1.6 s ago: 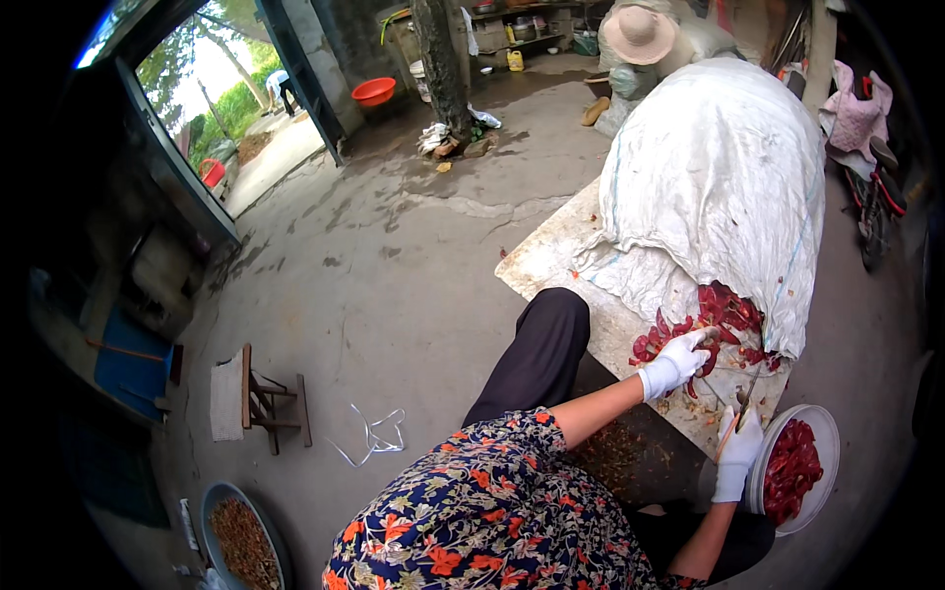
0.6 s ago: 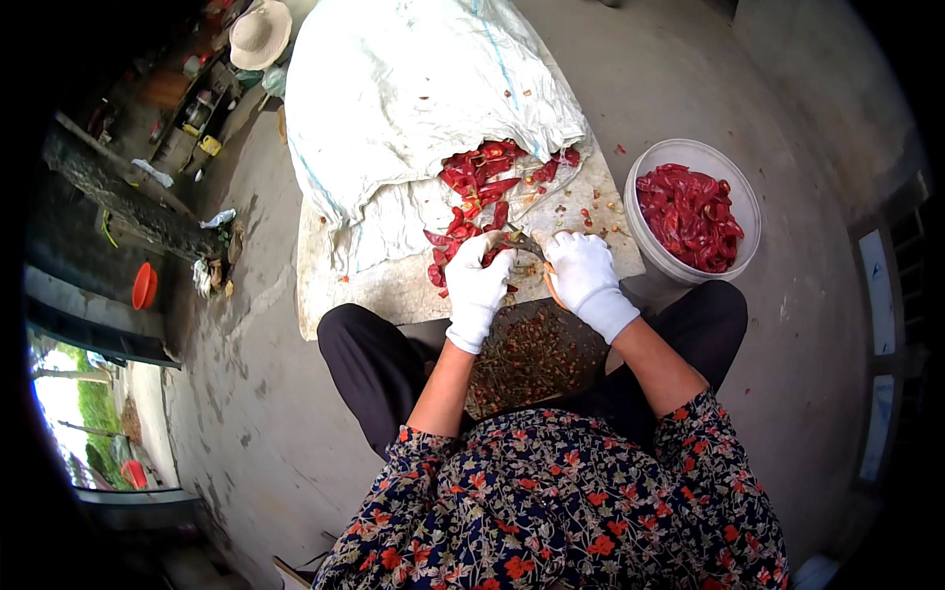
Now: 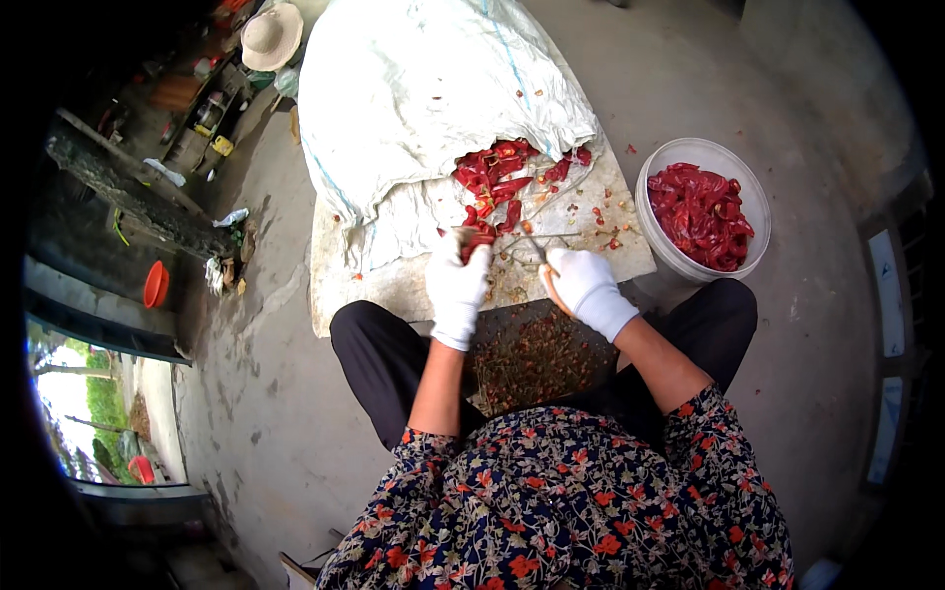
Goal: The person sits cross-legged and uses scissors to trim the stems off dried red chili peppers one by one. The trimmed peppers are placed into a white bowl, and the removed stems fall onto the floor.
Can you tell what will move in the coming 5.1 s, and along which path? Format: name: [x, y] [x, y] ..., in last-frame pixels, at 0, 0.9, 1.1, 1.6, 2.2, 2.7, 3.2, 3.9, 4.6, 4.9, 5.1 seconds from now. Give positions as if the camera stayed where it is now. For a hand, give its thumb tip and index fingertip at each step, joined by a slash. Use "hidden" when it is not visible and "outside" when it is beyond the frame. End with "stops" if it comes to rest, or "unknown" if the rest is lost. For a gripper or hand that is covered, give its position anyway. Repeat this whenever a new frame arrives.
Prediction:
orange-handled scissors: [540, 257] [540, 263] [534, 261] [531, 247] [558, 259] [560, 265] [567, 231] stops
handful of dried red chilies: [471, 246] [427, 246] [465, 239] [494, 240] [476, 253] [664, 189] hidden hidden hidden hidden hidden
dried red chili pepper: hidden hidden hidden hidden hidden hidden [449, 256] [499, 254] [528, 272] [521, 261] [696, 174]
left hand: [488, 249]/[474, 236] [433, 239]/[423, 232] [469, 233]/[461, 221] [500, 236]/[492, 218] [455, 210]/[469, 208] [670, 184]/[665, 175] [445, 261]/[445, 247] [510, 269]/[513, 252] [527, 252]/[524, 241] [495, 246]/[508, 248] [495, 264]/[507, 275]
right hand: [549, 267]/[557, 264] [549, 273]/[550, 262] [542, 269]/[544, 255] [539, 256]/[545, 249] [566, 278]/[572, 276] [567, 266]/[564, 256] [573, 245]/[581, 241] [512, 253]/[513, 237] [531, 264]/[532, 261] [549, 277]/[559, 273] [699, 185]/[700, 187]

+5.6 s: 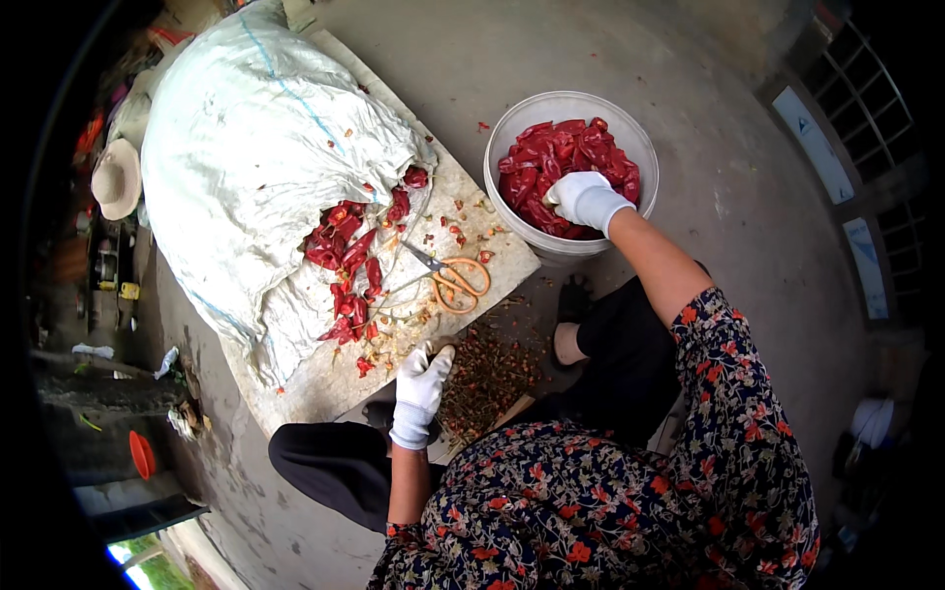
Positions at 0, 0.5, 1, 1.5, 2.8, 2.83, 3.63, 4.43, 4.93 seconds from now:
handful of dried red chilies: hidden hidden [535, 155] [453, 316] [347, 312] [344, 309] [381, 327] [327, 315] [379, 351]
left hand: [448, 348]/[454, 343] [445, 351]/[450, 345] [459, 339]/[462, 325] [439, 288]/[444, 275] [353, 301]/[343, 303] [353, 300]/[343, 302] [393, 321]/[378, 302] [327, 300]/[327, 298] [355, 318]/[368, 301]
right hand: [566, 209]/[560, 209] [564, 206]/[562, 207] [531, 147]/[529, 145] [425, 280]/[427, 264] [390, 302]/[398, 285] [387, 299]/[395, 284] [385, 258]/[382, 275] [413, 323]/[423, 306] [371, 307]/[360, 289]

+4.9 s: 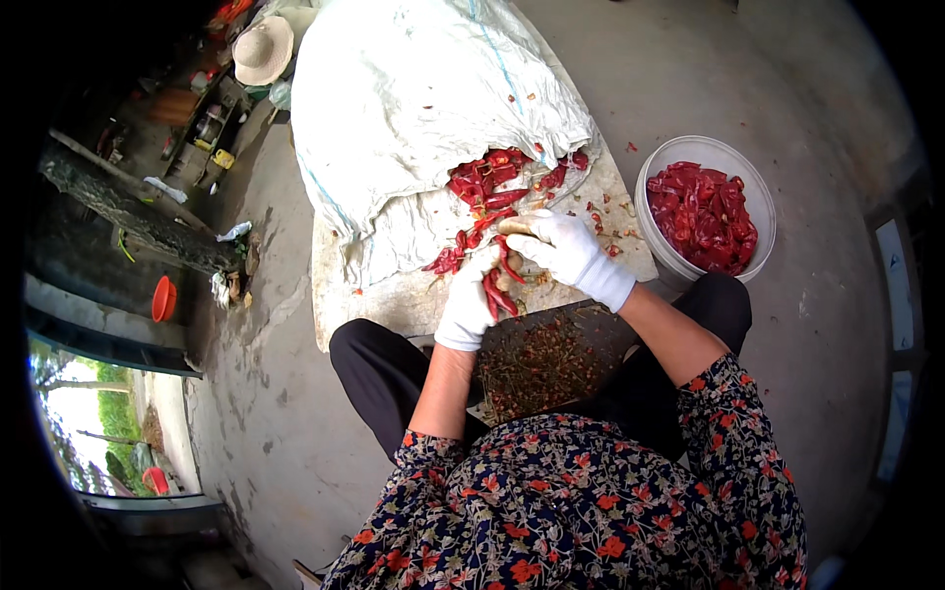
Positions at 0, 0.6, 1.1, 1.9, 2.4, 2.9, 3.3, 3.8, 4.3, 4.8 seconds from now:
orange-handled scissors: [565, 233] [565, 233] [565, 233] [565, 233] [565, 233] [569, 246] [575, 230] [531, 289] [524, 296] [552, 245]
handful of dried red chilies: [498, 286] [517, 296] [527, 296] [505, 285] [521, 301] [433, 321] [453, 326] [485, 325] [487, 329] [459, 304]
left hand: [488, 249]/[505, 241] [503, 250]/[517, 246] [520, 257]/[529, 249] [515, 272]/[512, 262] [505, 255]/[513, 245] [417, 280]/[424, 283] [438, 289]/[447, 291] [475, 283]/[481, 278] [481, 287]/[482, 282] [463, 302]/[452, 287]
right hand: [515, 242]/[509, 225] [525, 245]/[520, 239] [531, 234]/[521, 238] [520, 261]/[522, 256] [531, 231]/[520, 241] [582, 266]/[586, 242] [584, 252]/[587, 219] [524, 308]/[525, 269] [521, 314]/[526, 285] [539, 262]/[538, 237]

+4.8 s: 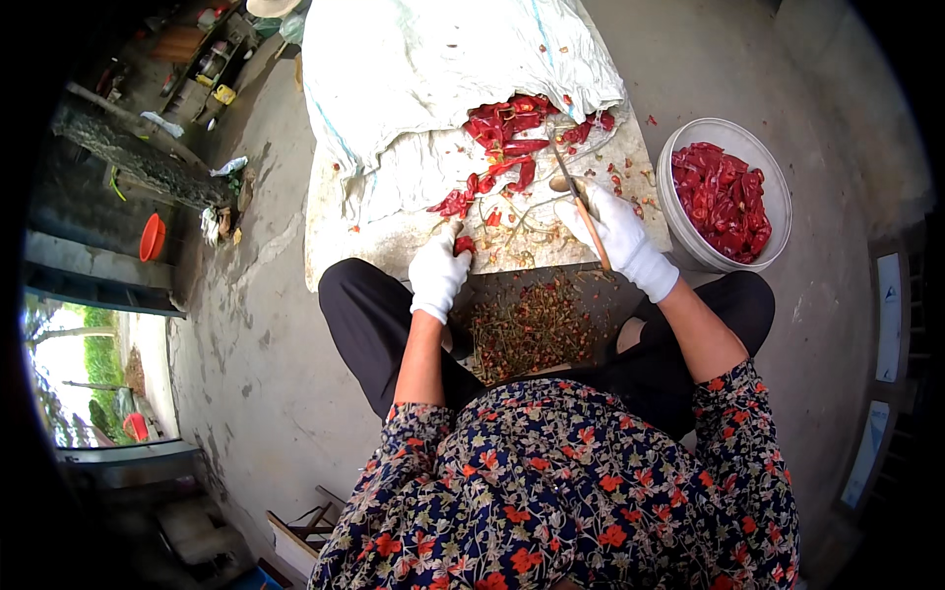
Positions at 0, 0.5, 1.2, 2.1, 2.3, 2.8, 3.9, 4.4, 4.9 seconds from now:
orange-handled scissors: [576, 199] [553, 244] [544, 247] [538, 249] [537, 253] [589, 262] [552, 231] [548, 230] [573, 206]
handful of dried red chilies: [464, 251] [468, 269] [483, 274] [503, 272] [503, 271] [590, 197] hidden hidden hidden
handful of dried red chilies: [453, 204] [453, 204] [453, 204] [453, 204] [453, 204] [453, 204] [469, 213] [509, 215] [462, 219]
left hand: [468, 249]/[457, 232] [467, 227]/[465, 226] [468, 224]/[480, 233] [497, 233]/[500, 226] [493, 231]/[492, 223] [600, 145]/[593, 148] [480, 207]/[479, 210] [520, 222]/[517, 222] [461, 217]/[451, 210]
right hand: [560, 214]/[561, 188] [553, 255]/[562, 242] [541, 259]/[552, 244] [534, 261]/[544, 240] [533, 261]/[545, 248] [591, 257]/[595, 254] [563, 243]/[561, 223] [558, 240]/[559, 226] [576, 217]/[583, 212]

